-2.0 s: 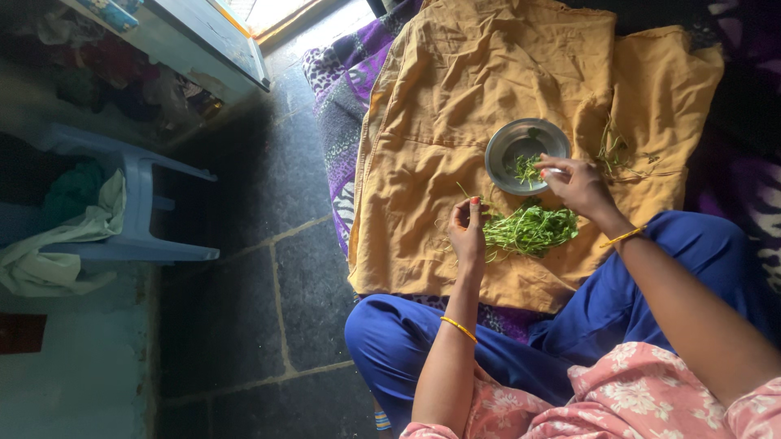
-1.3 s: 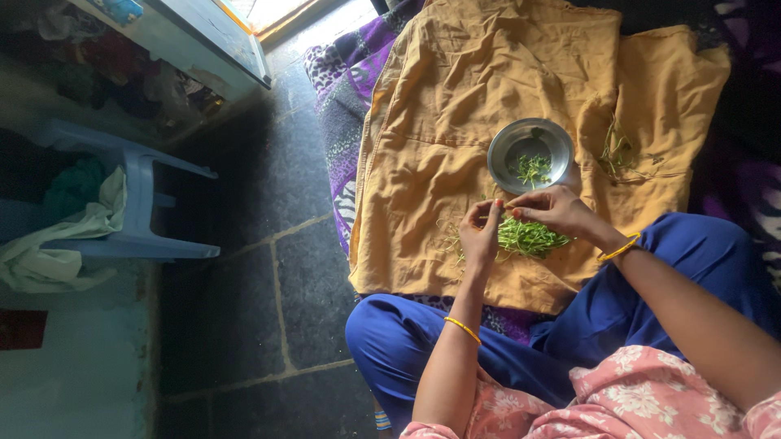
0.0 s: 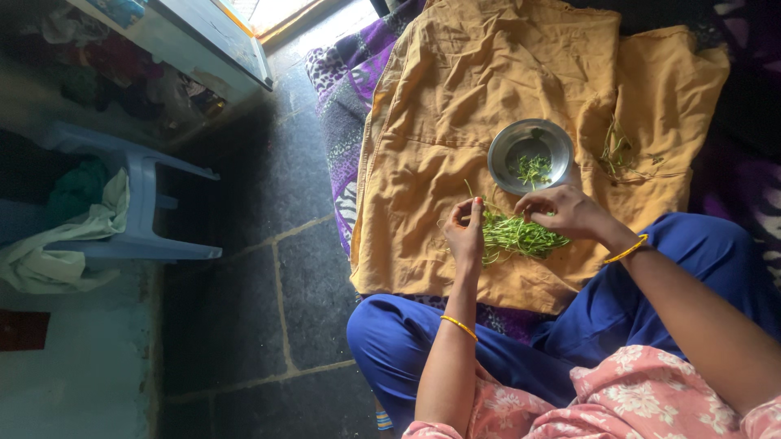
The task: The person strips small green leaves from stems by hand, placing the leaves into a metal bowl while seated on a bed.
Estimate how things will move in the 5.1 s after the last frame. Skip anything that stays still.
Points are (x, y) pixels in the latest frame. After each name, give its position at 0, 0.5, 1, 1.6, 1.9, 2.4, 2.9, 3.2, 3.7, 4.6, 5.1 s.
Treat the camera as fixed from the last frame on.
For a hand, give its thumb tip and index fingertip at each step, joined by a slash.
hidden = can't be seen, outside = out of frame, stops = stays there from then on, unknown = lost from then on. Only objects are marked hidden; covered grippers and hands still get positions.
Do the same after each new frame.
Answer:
thin green leafy stem: (475, 200) (478, 199) (482, 201) (496, 203) (483, 200) (490, 201) (493, 201) (494, 202) (493, 203) (500, 205) (501, 205)
left hand: (477, 199)/(478, 201) (482, 199)/(481, 200) (486, 202)/(486, 203) (497, 204)/(496, 204) (485, 201)/(484, 200) (489, 202)/(487, 202) (493, 203)/(493, 202) (494, 204)/(494, 203) (496, 204)/(496, 205) (502, 207)/(502, 208) (503, 208)/(503, 209)
right hand: (531, 216)/(517, 207) (536, 196)/(526, 185) (538, 182)/(536, 167) (514, 212)/(507, 203) (519, 216)/(514, 209) (527, 215)/(519, 211) (534, 197)/(525, 189) (535, 194)/(526, 191) (539, 187)/(532, 180) (541, 183)/(542, 178) (542, 180)/(539, 175)

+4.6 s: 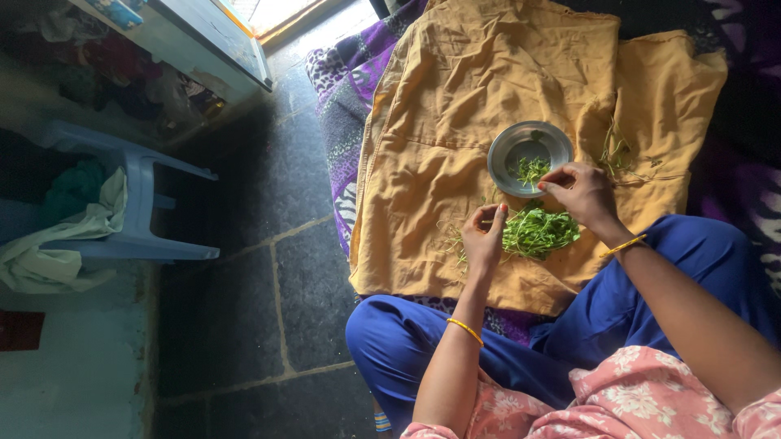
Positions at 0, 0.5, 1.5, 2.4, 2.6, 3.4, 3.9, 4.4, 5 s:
right hand: (543, 182)/(544, 178) (544, 180)/(541, 175) (539, 185)/(539, 175) (517, 208)/(507, 199) (516, 216)/(506, 201) (529, 216)/(523, 215) (535, 188)/(529, 178) (516, 217)/(507, 198) (519, 216)/(518, 210)

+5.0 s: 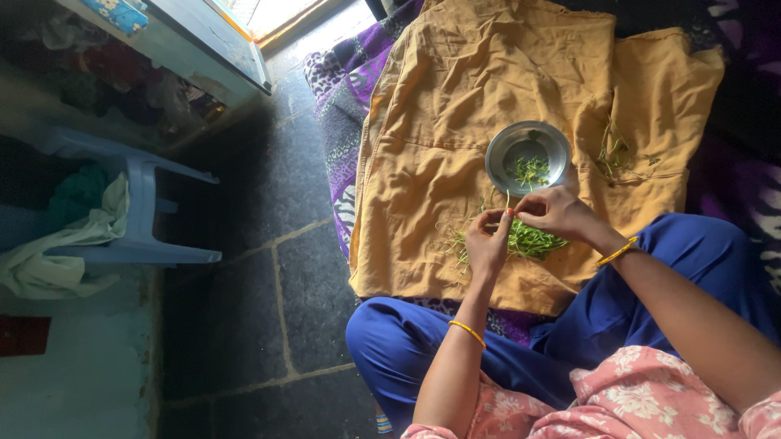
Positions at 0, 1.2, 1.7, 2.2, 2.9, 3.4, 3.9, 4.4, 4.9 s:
thin green leafy stem: (509, 206) (509, 209) (508, 209) (505, 207) (509, 211) (509, 217) (504, 214) (507, 214) (481, 206)
left hand: (509, 212)/(507, 212) (510, 210)/(508, 210) (508, 210)/(506, 209) (503, 211)/(505, 205) (509, 212)/(506, 209) (510, 215)/(510, 215) (506, 215)/(509, 212) (510, 215)/(508, 211) (488, 206)/(487, 204)
right hand: (519, 216)/(517, 210) (525, 211)/(520, 208) (540, 186)/(533, 171) (515, 215)/(508, 199) (516, 217)/(510, 207) (516, 218)/(516, 211) (526, 197)/(526, 193) (529, 204)/(528, 188) (515, 232)/(505, 230)

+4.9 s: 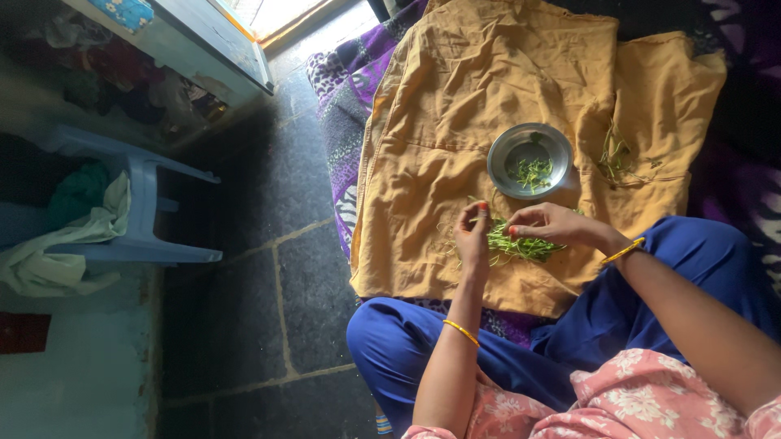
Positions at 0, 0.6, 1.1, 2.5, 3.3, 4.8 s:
thin green leafy stem: (482, 206) (499, 212) (480, 204) (480, 204) (474, 205) (517, 204)
left hand: (488, 206)/(488, 204) (496, 208)/(494, 200) (485, 208)/(481, 197) (485, 205)/(480, 193) (475, 204)/(462, 194) (522, 215)/(521, 205)
right hand: (516, 232)/(506, 230) (518, 222)/(512, 222) (522, 218)/(512, 214) (520, 214)/(513, 210) (525, 203)/(516, 194) (529, 206)/(517, 192)

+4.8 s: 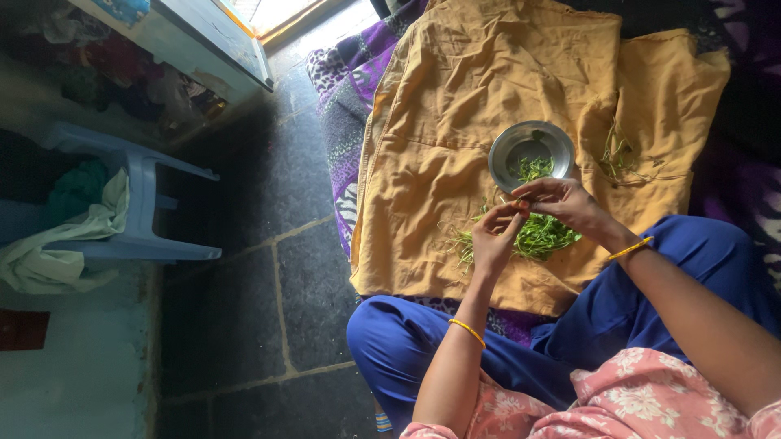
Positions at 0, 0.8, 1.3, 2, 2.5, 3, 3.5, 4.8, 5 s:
thin green leafy stem: (517, 204) (521, 204) (523, 205) (521, 203) (520, 203) (519, 205) (519, 206) (496, 202) (502, 205)
left hand: (523, 214)/(521, 204) (522, 211)/(522, 206) (525, 212)/(524, 207) (520, 210)/(518, 205) (518, 209)/(519, 204) (520, 210)/(520, 204) (521, 210)/(521, 205) (497, 203)/(468, 183) (501, 205)/(480, 184)
right hand: (530, 205)/(518, 191) (533, 193)/(524, 185) (529, 201)/(520, 186) (532, 196)/(522, 186) (530, 199)/(520, 188) (538, 187)/(527, 182) (549, 177)/(545, 167) (524, 199)/(514, 199) (521, 208)/(514, 205)

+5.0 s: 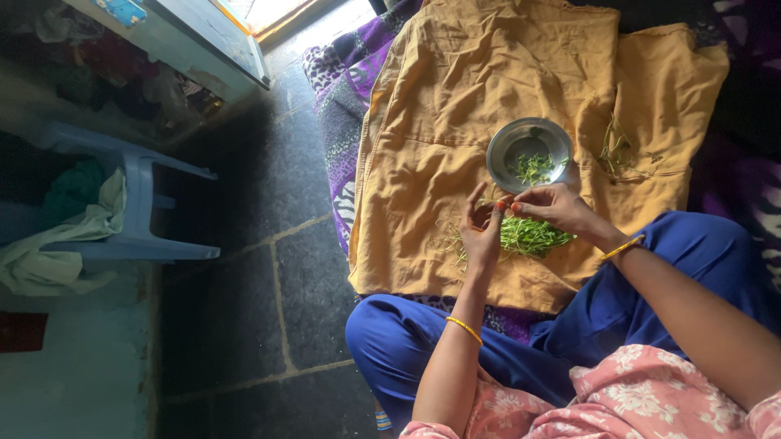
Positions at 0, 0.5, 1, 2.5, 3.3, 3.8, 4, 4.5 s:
thin green leafy stem: (502, 204) (505, 206) (510, 209) (519, 216) (521, 213) (517, 216) (509, 214) (499, 211)
left hand: (501, 204)/(479, 184) (506, 207)/(490, 189) (507, 212)/(506, 204) (520, 219)/(517, 214) (518, 217)/(516, 208) (517, 214)/(515, 210) (512, 212)/(510, 209) (502, 208)/(499, 203)
right hand: (520, 207)/(513, 204) (524, 215)/(527, 208) (520, 208)/(515, 206) (528, 212)/(521, 212) (528, 211)/(523, 214) (525, 216)/(518, 217) (523, 221)/(524, 224) (551, 223)/(553, 216)

